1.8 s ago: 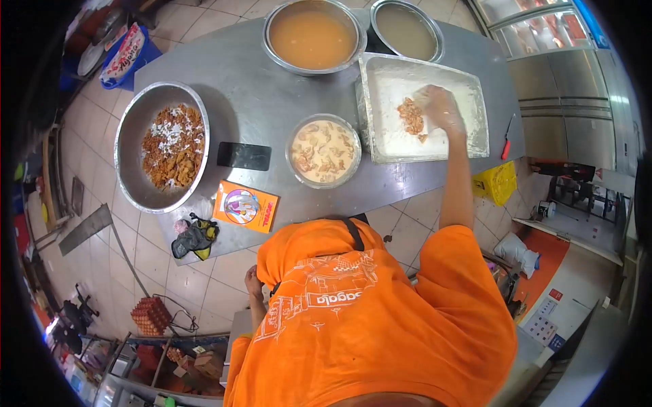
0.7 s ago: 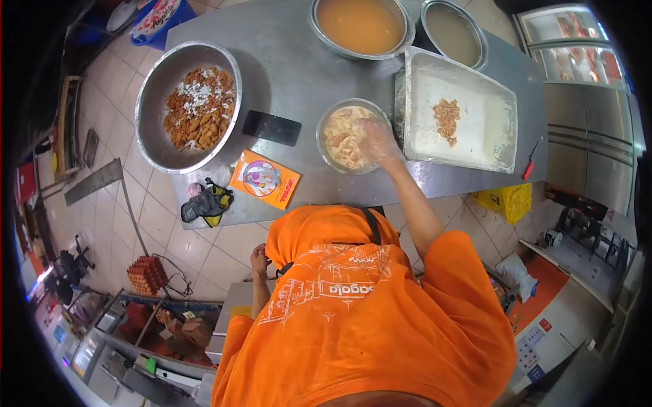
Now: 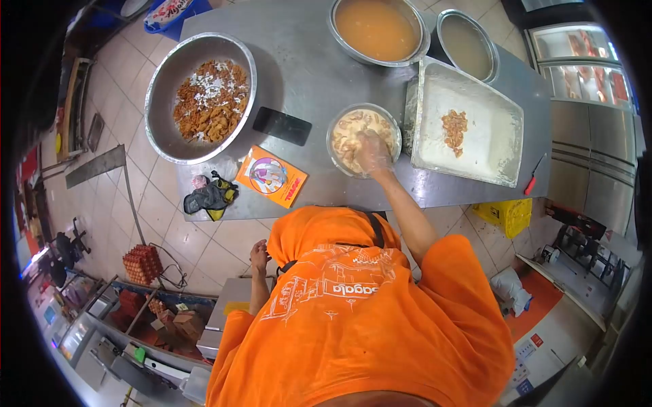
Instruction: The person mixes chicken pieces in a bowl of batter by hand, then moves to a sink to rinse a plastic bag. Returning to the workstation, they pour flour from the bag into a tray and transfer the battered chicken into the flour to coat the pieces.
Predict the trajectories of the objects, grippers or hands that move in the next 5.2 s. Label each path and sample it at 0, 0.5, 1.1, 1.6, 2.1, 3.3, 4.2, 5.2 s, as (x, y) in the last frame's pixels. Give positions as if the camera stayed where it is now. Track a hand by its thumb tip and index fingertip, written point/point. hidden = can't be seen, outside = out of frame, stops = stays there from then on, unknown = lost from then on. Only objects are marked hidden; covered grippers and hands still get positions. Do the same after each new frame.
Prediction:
right hand: (360, 144)/(359, 131) (372, 129)/(375, 116) (354, 128)/(360, 126) (363, 154)/(356, 136) (366, 143)/(362, 132) (366, 135)/(371, 116) (367, 135)/(370, 118) (377, 135)/(370, 128)

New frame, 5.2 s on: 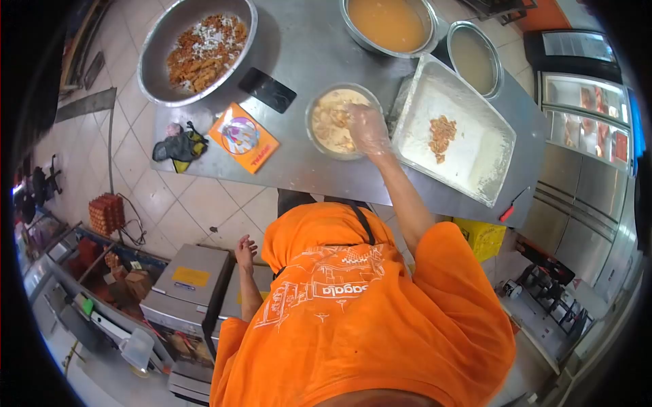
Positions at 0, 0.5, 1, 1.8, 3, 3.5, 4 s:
left hand: (247, 236)/(249, 233) (326, 274)/(324, 269) (397, 283)/(395, 279) (375, 312)/(371, 308) (381, 322)/(378, 322) (372, 319)/(369, 318) (373, 318)/(372, 321)
right hand: (359, 115)/(353, 106) (337, 88)/(329, 84) (325, 45)/(316, 48) (333, 270)/(335, 268) (368, 322)/(367, 324) stops

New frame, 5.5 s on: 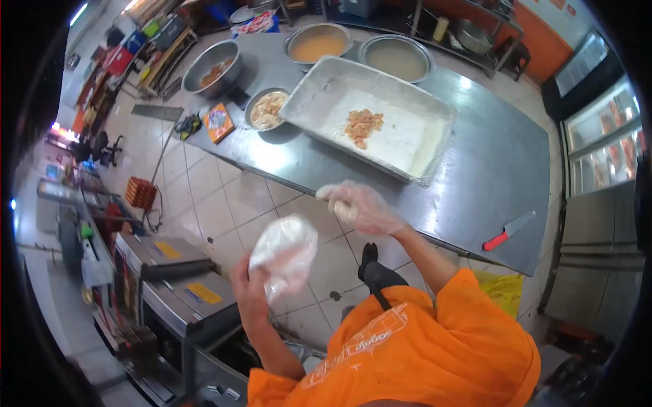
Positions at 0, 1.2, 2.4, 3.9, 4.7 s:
clear plastic flour bag: (284, 254) (413, 130) (418, 133) (415, 121) (414, 123)
left hand: (260, 266)/(263, 253) (415, 117)/(413, 115) (418, 115)/(416, 114) (413, 121)/(409, 100) (390, 121)/(391, 107)
right hand: (337, 206)/(328, 199) (416, 129)/(432, 130) (422, 132)/(430, 136) (424, 129)/(432, 131) (431, 131)/(438, 135)

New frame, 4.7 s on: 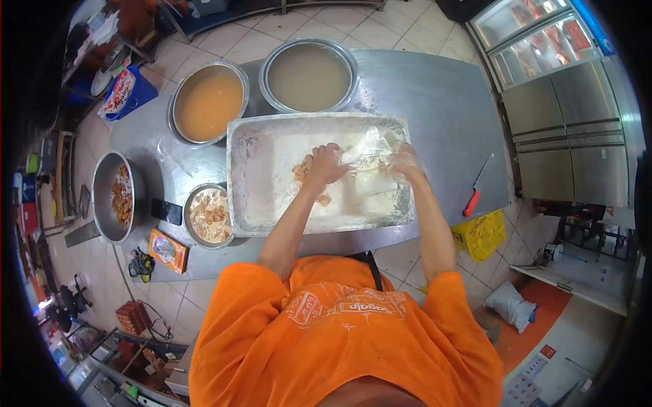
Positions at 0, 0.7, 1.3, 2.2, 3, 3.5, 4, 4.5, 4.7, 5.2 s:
clear plastic flour bag: (369, 155) (355, 163) (357, 167) (358, 160) (371, 163) (373, 162) (372, 159) (369, 157) (371, 156) (369, 163)
left hand: (344, 165)/(335, 146) (330, 148)/(325, 153) (328, 158)/(323, 156) (323, 182)/(322, 178) (337, 151)/(343, 148) (335, 148)/(333, 145) (330, 150)/(326, 153) (327, 149)/(313, 142) (334, 150)/(320, 138) (342, 147)/(340, 140)
right hand: (389, 156)/(396, 154) (354, 178)/(356, 179) (373, 173)/(373, 175) (376, 153)/(378, 141) (382, 158)/(385, 144) (398, 147)/(405, 130) (402, 141)/(406, 120) (407, 148)/(411, 135) (402, 156)/(409, 146) (396, 152)/(388, 155)

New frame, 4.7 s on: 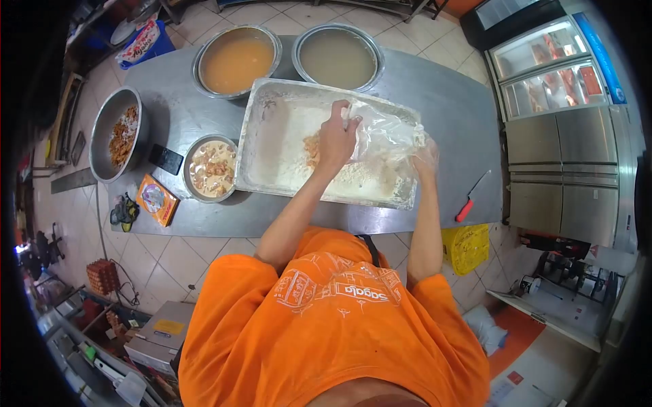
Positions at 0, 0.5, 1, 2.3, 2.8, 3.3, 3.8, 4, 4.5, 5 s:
clear plastic flour bag: (386, 134) (383, 140) (376, 129) (390, 127) (394, 119) (371, 137) (392, 129) (401, 127) (398, 126) (378, 119)
left hand: (358, 116)/(347, 105) (370, 111)/(369, 105) (369, 95)/(371, 93) (347, 113)/(346, 94) (369, 110)/(359, 81) (348, 118)/(335, 93) (326, 131)/(321, 116) (329, 138)/(325, 124) (328, 130)/(325, 120) (338, 115)/(338, 104)
right hand: (412, 143)/(419, 137) (407, 140)/(397, 144) (392, 148)/(376, 143) (428, 136)/(431, 134) (416, 146)/(413, 142) (396, 155)/(395, 150) (427, 151)/(433, 137) (428, 148)/(437, 128) (427, 151)/(436, 131) (402, 154)/(406, 149)

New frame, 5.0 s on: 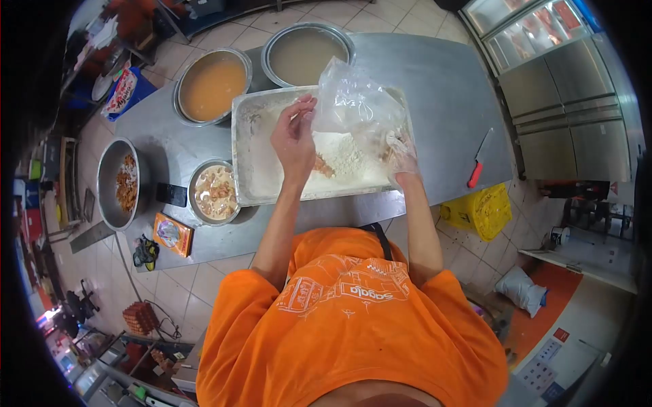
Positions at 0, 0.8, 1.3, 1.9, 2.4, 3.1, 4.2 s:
clear plastic flour bag: (359, 105) (408, 164) (540, 228) (535, 249) (540, 229) (496, 212) hidden
left hand: (310, 113)/(307, 102) (336, 148)/(356, 129) (483, 175)/(480, 171) (487, 156)/(482, 150) (446, 213)/(437, 213) (379, 317)/(372, 317) (373, 170)/(362, 163)
right hand: (391, 133)/(394, 127) (441, 182)/(450, 169) (539, 251)/(544, 252) (533, 260)/(537, 264) (540, 243)/(546, 246) (499, 226)/(503, 221) (354, 123)/(367, 113)

